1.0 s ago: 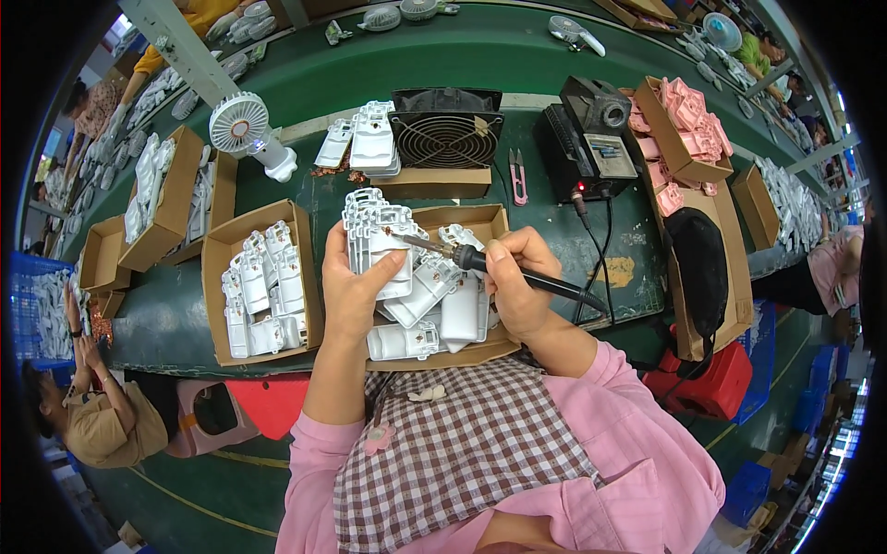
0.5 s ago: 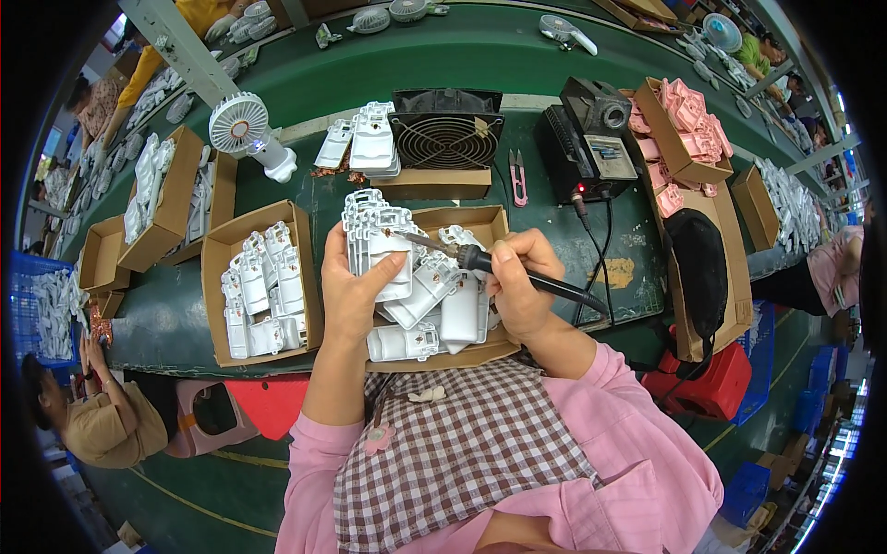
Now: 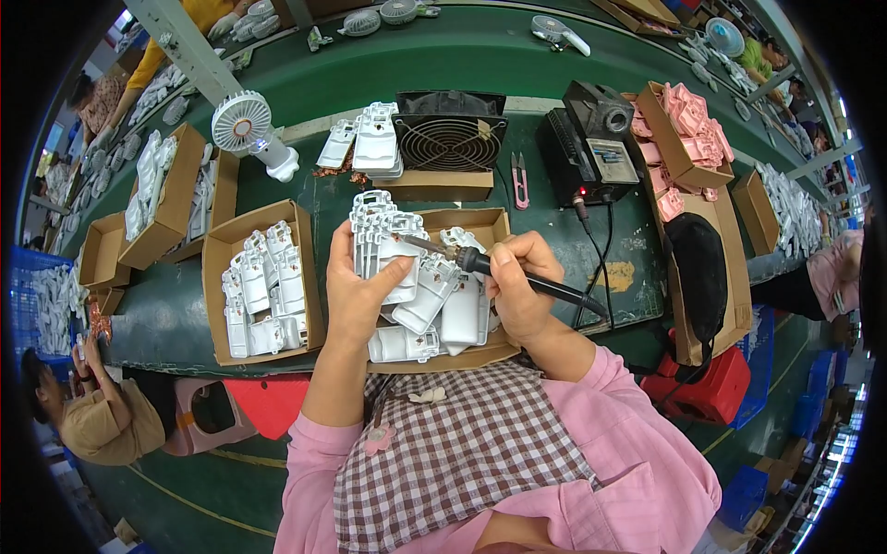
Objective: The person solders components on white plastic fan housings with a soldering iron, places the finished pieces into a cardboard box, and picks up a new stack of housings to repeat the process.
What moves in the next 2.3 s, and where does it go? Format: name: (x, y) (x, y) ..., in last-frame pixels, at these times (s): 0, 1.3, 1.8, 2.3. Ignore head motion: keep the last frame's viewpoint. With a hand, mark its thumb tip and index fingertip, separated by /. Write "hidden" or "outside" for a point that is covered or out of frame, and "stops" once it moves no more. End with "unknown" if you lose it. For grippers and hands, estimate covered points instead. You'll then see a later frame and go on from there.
black soldering iron: (491, 266) (512, 265) (490, 264) (485, 265)
white plastic fan housing: (401, 266) (438, 289) stops
left hand: (410, 258)/(374, 219) (405, 240)/(385, 214) (387, 242)/(357, 215) (387, 243)/(356, 215)
right hand: (497, 251)/(501, 263) (529, 261)/(525, 257) (496, 249)/(502, 265) (491, 249)/(497, 265)

